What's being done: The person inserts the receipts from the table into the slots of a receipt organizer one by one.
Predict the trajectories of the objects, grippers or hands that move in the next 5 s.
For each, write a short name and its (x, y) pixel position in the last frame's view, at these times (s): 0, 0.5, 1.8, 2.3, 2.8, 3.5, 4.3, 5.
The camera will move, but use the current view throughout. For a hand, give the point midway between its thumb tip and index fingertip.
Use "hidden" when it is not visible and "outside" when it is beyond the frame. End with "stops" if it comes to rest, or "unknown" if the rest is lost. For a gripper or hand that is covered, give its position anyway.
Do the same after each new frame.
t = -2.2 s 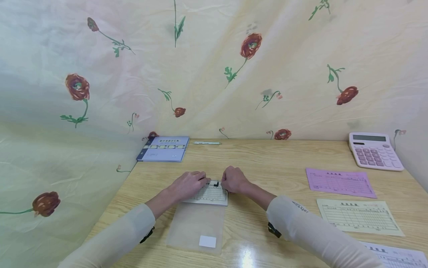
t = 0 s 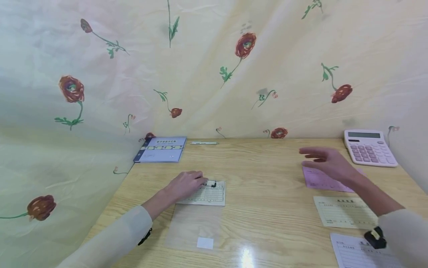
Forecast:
purple receipt: (328, 181) (328, 181) (333, 177) (319, 170) (294, 164) (249, 185) (205, 208) (199, 201)
right hand: (308, 157) (349, 165) (364, 170) (349, 159) (322, 151) (273, 167) (231, 189) (225, 187)

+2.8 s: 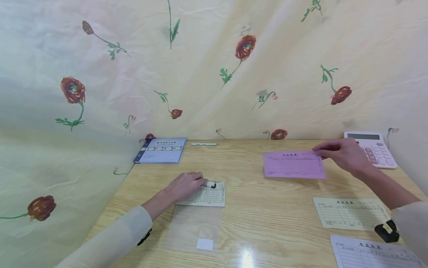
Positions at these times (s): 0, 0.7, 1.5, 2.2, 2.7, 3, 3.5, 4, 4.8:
purple receipt: (294, 165) (248, 185) (205, 209) (199, 202) (200, 201) (200, 199) (201, 199) stops
right hand: (322, 152) (273, 168) (230, 190) (225, 187) stops

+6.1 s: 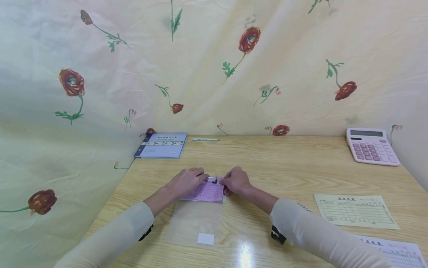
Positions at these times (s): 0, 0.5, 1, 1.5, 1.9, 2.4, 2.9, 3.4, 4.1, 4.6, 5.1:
right hand: (228, 183) (228, 182) (228, 183) (235, 180) (233, 179) (228, 186) (228, 187) (230, 187) (262, 167) (321, 171) (373, 191)

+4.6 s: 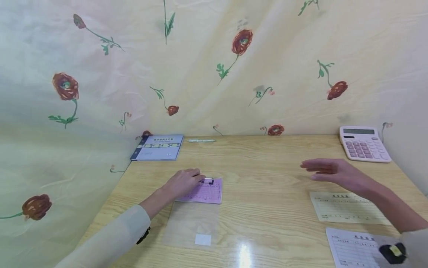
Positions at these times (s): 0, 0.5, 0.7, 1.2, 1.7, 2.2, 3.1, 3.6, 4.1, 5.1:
pale yellow receipt: (348, 208) (348, 208) (348, 208) (352, 208) (350, 207) (316, 193) (231, 201) (205, 205) (200, 201) (199, 199)
right hand: (314, 169) (366, 188) (373, 192) (375, 195) (374, 191) (342, 176) (255, 185) (230, 188) (223, 185) (222, 184)

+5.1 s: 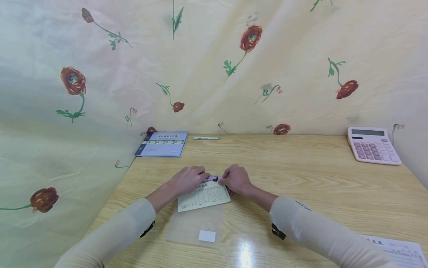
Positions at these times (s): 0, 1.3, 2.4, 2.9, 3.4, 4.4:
right hand: (227, 183) (228, 180) (229, 181) (230, 181) (240, 173) (319, 173)

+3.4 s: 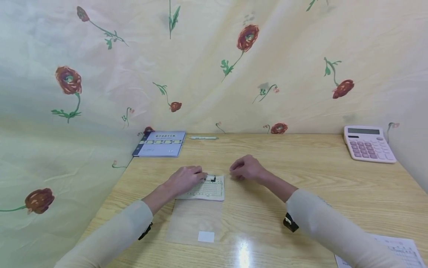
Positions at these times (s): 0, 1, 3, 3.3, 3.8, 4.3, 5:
white receipt: (395, 250) (395, 250) hidden (348, 225) (346, 222) (339, 214) (292, 187)
right hand: (238, 172) (316, 172) unknown

